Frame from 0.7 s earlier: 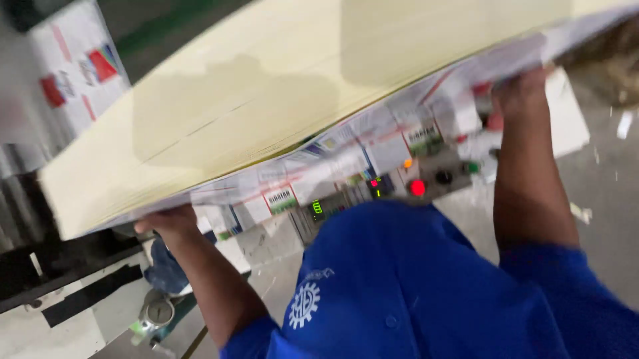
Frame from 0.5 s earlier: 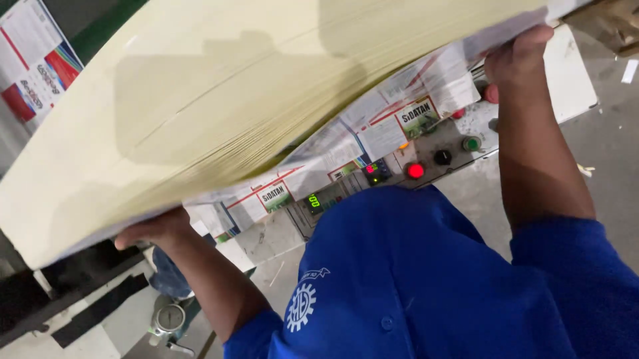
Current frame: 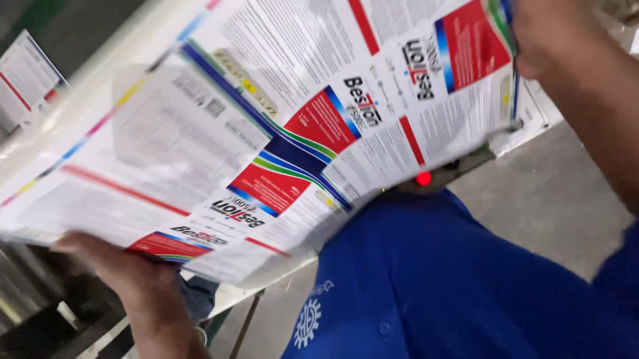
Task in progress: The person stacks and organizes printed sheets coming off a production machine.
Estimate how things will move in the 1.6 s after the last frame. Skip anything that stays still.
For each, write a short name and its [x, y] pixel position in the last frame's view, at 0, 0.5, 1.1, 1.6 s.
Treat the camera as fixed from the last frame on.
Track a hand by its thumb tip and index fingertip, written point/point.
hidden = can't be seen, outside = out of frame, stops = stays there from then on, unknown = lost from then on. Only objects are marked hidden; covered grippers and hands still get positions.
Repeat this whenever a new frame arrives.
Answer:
stack of printed label sheets: [285, 150] [345, 141] [337, 149] [337, 142]
left hand: [64, 249]/[81, 185] [204, 159]/[226, 171] [192, 175]/[210, 187] [201, 160]/[225, 180]
right hand: outside [458, 25]/[461, 63] [491, 55]/[500, 86] [455, 17]/[461, 56]

